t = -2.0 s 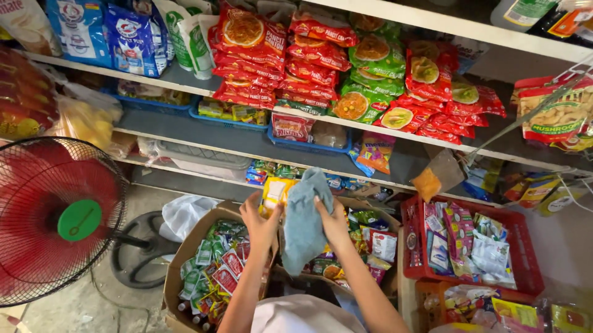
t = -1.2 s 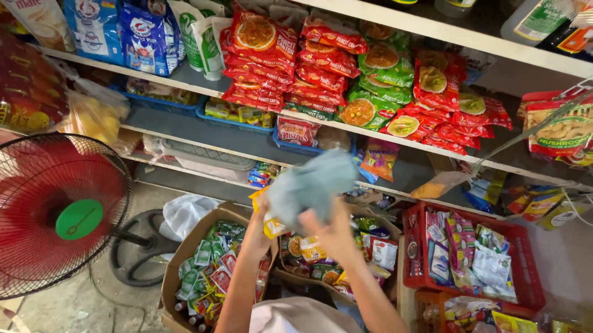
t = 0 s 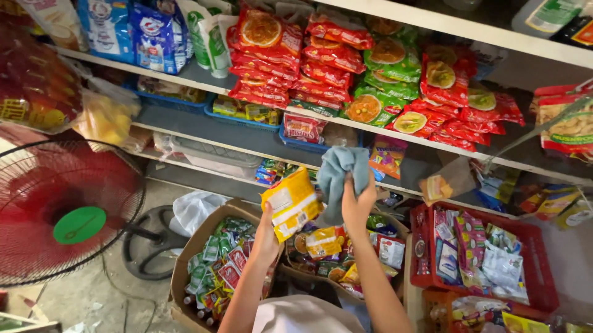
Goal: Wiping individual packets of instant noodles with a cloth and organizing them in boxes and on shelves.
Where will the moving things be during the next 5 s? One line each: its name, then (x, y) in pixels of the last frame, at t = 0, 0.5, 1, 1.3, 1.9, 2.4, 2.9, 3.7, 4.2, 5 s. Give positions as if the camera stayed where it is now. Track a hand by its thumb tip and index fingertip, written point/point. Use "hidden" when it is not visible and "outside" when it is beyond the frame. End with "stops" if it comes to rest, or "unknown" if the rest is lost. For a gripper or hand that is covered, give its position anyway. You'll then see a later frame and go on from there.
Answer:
blue-gray cloth: (341, 176) (277, 194) (318, 173) (344, 173) (275, 205) (329, 177) (275, 180) (302, 183) (348, 191) (281, 199)
yellow instant noodle packet: (292, 204) (296, 209) (299, 214) (297, 204) (289, 203) (281, 202) (288, 207) (299, 214) (313, 211) (294, 219)
left hand: (267, 203)/(284, 195) (278, 210)/(293, 199) (279, 208)/(299, 202) (267, 204)/(284, 198) (296, 220)/(291, 199) (252, 196)/(271, 181) (265, 198)/(278, 186) (278, 197)/(294, 191) (311, 217)/(313, 210) (282, 208)/(292, 197)
right hand: (347, 178)/(355, 166) (281, 215)/(287, 180) (322, 169)/(329, 162) (350, 168)/(357, 162) (288, 210)/(288, 185) (347, 177)/(349, 170) (273, 207)/(273, 181) (296, 218)/(303, 186) (336, 191)/(349, 179) (290, 215)/(288, 191)

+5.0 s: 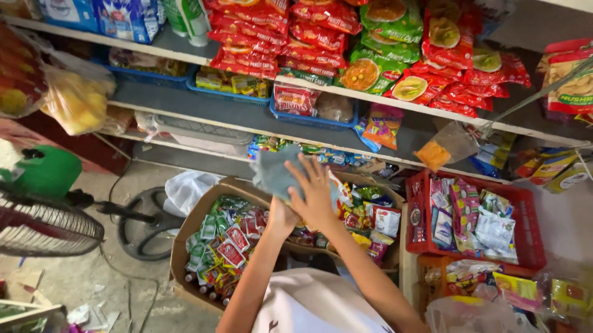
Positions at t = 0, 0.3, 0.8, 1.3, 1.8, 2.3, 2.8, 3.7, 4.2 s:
blue-gray cloth: (280, 172) (289, 165) (284, 171) (319, 165) (292, 162) (315, 166) (318, 173) (310, 148) (314, 191)
yellow instant noodle packet: (293, 194) (286, 198) (293, 213) (289, 184) (295, 206) (297, 192) (287, 186) (271, 134) (273, 133)
left hand: (281, 181)/(291, 170) (263, 179)/(285, 166) (280, 181)/(292, 168) (263, 175)/(292, 163) (280, 179)/(298, 168) (292, 184)/(303, 176) (295, 187)/(294, 176) (274, 136)/(273, 130) (272, 140)/(270, 135)
right hand: (291, 189)/(287, 163) (308, 179)/(307, 164) (288, 192)/(289, 165) (326, 182)/(333, 164) (289, 172)/(291, 155) (321, 155)/(320, 155) (321, 165)/(325, 151) (302, 119)/(310, 102) (308, 150)/(317, 156)

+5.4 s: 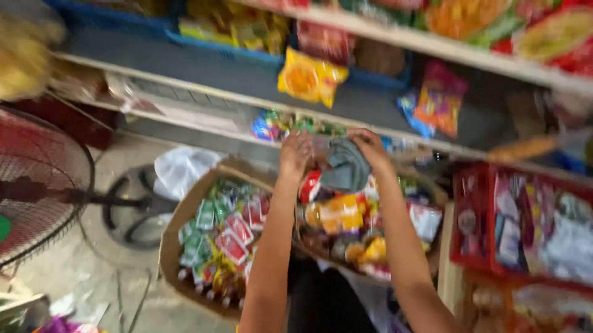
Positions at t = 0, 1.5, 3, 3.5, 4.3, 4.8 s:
blue-gray cloth: (345, 166) (401, 227) (386, 183) (383, 215) (477, 245) (360, 266)
yellow instant noodle packet: (340, 214) (333, 260) (326, 207) (323, 260) (329, 237) (341, 315)
left hand: (293, 134)/(298, 127) (320, 214)/(348, 194) (323, 229)/(306, 183) (285, 201)/(323, 171) (258, 209)/(303, 183) (291, 226)/(326, 198)
right hand: (353, 140)/(351, 138) (349, 263)/(393, 212) (415, 155)/(420, 156) (325, 280)/(339, 200) (536, 212)/(529, 201) (336, 308)/(354, 250)

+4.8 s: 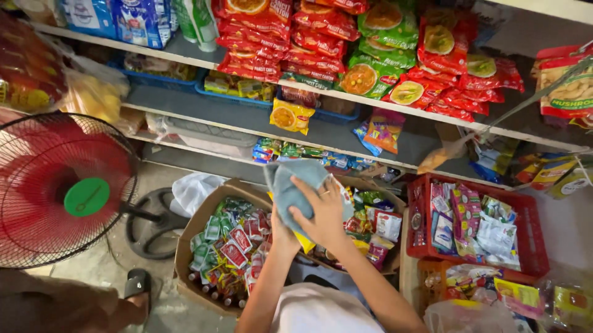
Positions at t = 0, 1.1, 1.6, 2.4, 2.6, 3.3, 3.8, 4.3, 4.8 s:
blue-gray cloth: (298, 188) (335, 179) (327, 188) (308, 184) (296, 178) (320, 185) (283, 180) (288, 190) (345, 166)
yellow instant noodle packet: (302, 237) (306, 194) (290, 201) (300, 216) (299, 221) (296, 214) (279, 209) (262, 173) (274, 181)
left hand: (275, 192)/(294, 178) (293, 182)/(313, 181) (269, 188)/(285, 182) (295, 212)/(299, 194) (308, 219)/(302, 194) (296, 230)/(292, 201) (254, 178)/(276, 168) (241, 170)/(263, 161) (252, 170)/(263, 162)
right hand: (291, 209)/(294, 178) (330, 189)/(338, 177) (342, 191)/(343, 185) (304, 179)/(311, 161) (298, 189)/(302, 174) (321, 163)/(322, 163) (275, 181)/(280, 151) (271, 230)/(262, 208) (349, 160)/(359, 147)

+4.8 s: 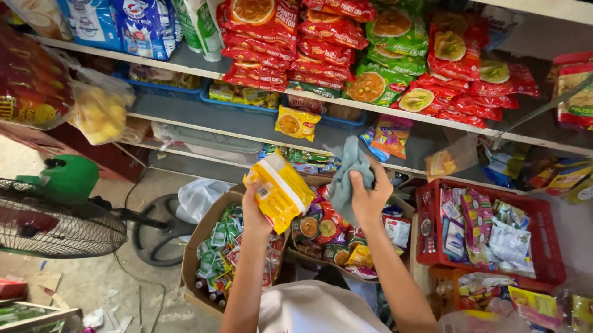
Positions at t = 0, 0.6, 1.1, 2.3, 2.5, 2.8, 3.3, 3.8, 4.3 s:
blue-gray cloth: (350, 176) (289, 183) (316, 190) (322, 194) (343, 181) (348, 181) (304, 185) (316, 181) (320, 172)
yellow instant noodle packet: (279, 191) (289, 215) (293, 203) (309, 187) (310, 188) (307, 193) (303, 197) (300, 201) (288, 188)
left hand: (256, 180)/(268, 172) (276, 193)/(289, 183) (273, 188)/(289, 180) (299, 192)/(303, 174) (289, 185)/(281, 167) (291, 188)/(295, 179) (287, 194)/(293, 180) (282, 193)/(289, 183) (263, 186)/(281, 172)
right hand: (354, 170)/(364, 157) (286, 184)/(293, 162) (314, 173)/(318, 164) (304, 200)/(320, 171) (326, 185)/(334, 173) (334, 181)/(343, 170) (283, 209)/(288, 177) (312, 165)/(316, 154) (323, 174)/(331, 157)

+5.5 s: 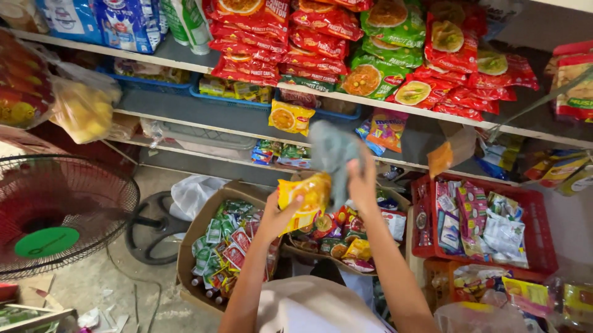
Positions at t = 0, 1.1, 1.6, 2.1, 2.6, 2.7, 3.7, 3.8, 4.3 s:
blue-gray cloth: (335, 157) (307, 184) (332, 179) (306, 176) (324, 179) (327, 176) (311, 200) (311, 193) (308, 160)
yellow instant noodle packet: (304, 201) (308, 156) (301, 186) (305, 193) (310, 199) (310, 198) (283, 166) (285, 166) (295, 121)
left hand: (300, 196)/(299, 186) (282, 182)/(296, 171) (275, 177)/(290, 167) (291, 182)/(305, 172) (291, 185)/(308, 176) (292, 185)/(309, 177) (271, 174)/(264, 166) (272, 166)/(266, 159) (281, 122)/(277, 121)
right hand: (352, 159)/(359, 146) (288, 204)/(291, 177) (335, 167)/(340, 156) (308, 194)/(308, 172) (322, 167)/(324, 149) (327, 164)/(329, 150) (303, 174)/(308, 167) (305, 166)/(310, 157) (303, 136)/(313, 129)

